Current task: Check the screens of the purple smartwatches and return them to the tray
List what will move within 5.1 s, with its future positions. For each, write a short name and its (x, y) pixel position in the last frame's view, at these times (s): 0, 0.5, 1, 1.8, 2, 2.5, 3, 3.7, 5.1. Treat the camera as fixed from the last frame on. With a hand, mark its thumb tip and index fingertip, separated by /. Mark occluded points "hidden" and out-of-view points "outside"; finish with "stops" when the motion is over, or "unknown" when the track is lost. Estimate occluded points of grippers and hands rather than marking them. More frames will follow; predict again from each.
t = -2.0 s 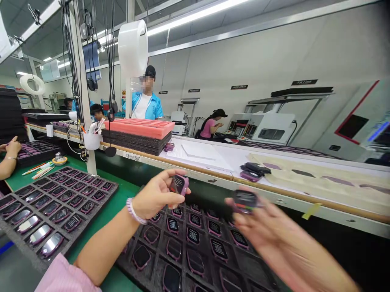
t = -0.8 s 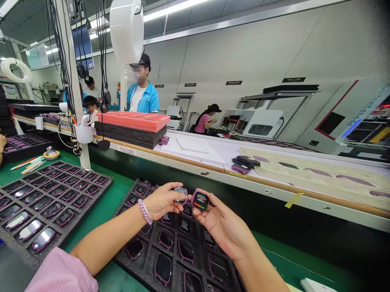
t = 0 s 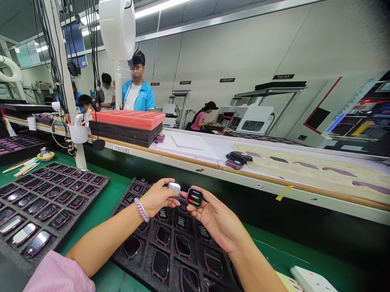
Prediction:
purple smartwatch: (174, 190) (174, 189) (175, 187) (180, 185) (181, 186) (181, 188) (190, 141) (180, 119) (183, 117)
purple smartwatch: (194, 197) (195, 196) (196, 198) (199, 193) (201, 193) (205, 196) (212, 147) (197, 119) (197, 116)
left hand: (179, 192)/(175, 182) (180, 192)/(174, 181) (176, 190)/(176, 177) (184, 195)/(183, 177) (182, 194)/(184, 177) (182, 192)/(184, 178) (189, 144)/(191, 133) (182, 122)/(181, 110) (189, 119)/(185, 110)
right hand: (199, 191)/(190, 187) (200, 191)/(191, 187) (199, 191)/(191, 185) (196, 202)/(197, 182) (198, 200)/(199, 183) (200, 196)/(203, 185) (209, 150)/(209, 140) (196, 122)/(198, 113) (197, 117)/(197, 111)

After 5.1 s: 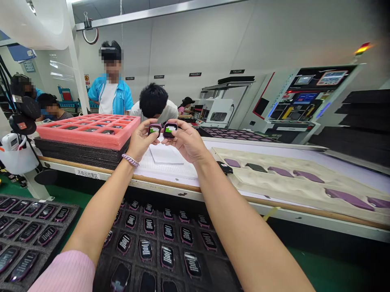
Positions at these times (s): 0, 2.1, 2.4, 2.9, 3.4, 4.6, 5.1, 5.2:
purple smartwatch: (155, 130) hidden (117, 229) (92, 264) (94, 268) hidden hidden hidden
purple smartwatch: (170, 130) hidden outside outside hidden outside hidden hidden
purple smartwatch: (121, 276) (121, 276) (121, 276) (121, 276) (121, 276) (147, 231) (117, 219) (116, 227)
purple smartwatch: (147, 283) (147, 283) (147, 283) (147, 283) (147, 283) (145, 290) (180, 263) (199, 261)

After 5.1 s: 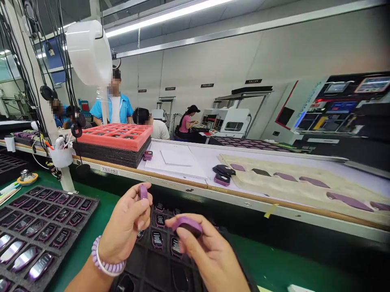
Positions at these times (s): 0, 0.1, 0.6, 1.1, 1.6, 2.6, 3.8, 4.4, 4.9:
purple smartwatch: (143, 193) (144, 195) (161, 201) (160, 203) (157, 201) (160, 204) (152, 195) (155, 197) (152, 194)
purple smartwatch: (188, 227) (201, 224) (200, 206) (198, 211) (208, 217) (197, 210) (189, 210) (185, 211) (190, 210)
left hand: (153, 197)/(153, 187) (152, 199)/(152, 185) (173, 208)/(166, 190) (170, 210)/(165, 191) (168, 206)/(162, 190) (171, 212)/(167, 195) (160, 200)/(156, 184) (162, 202)/(159, 185) (160, 199)/(156, 184)
right hand: (180, 227)/(174, 223) (191, 221)/(184, 214) (205, 207)/(193, 191) (204, 212)/(196, 194) (215, 216)/(203, 198) (204, 210)/(192, 195) (195, 210)/(192, 194) (192, 212)/(188, 196) (197, 211)/(194, 197)

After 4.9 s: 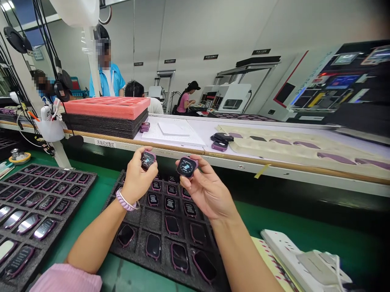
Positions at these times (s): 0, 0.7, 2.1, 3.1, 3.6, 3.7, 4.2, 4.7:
purple smartwatch: (147, 160) (149, 161) (152, 162) (165, 165) (168, 168) stops
left hand: (156, 163)/(152, 150) (156, 164)/(154, 150) (161, 166)/(158, 152) (166, 167)/(166, 155) (168, 172)/(169, 159) (168, 172)/(169, 159) (170, 172)/(169, 160) (169, 177)/(170, 159)
right hand: (193, 168)/(191, 157) (193, 169)/(190, 157) (192, 173)/(187, 160) (188, 173)/(188, 157) (186, 171)/(184, 159) (186, 171)/(184, 159) (183, 175)/(184, 159) (185, 177)/(186, 158)

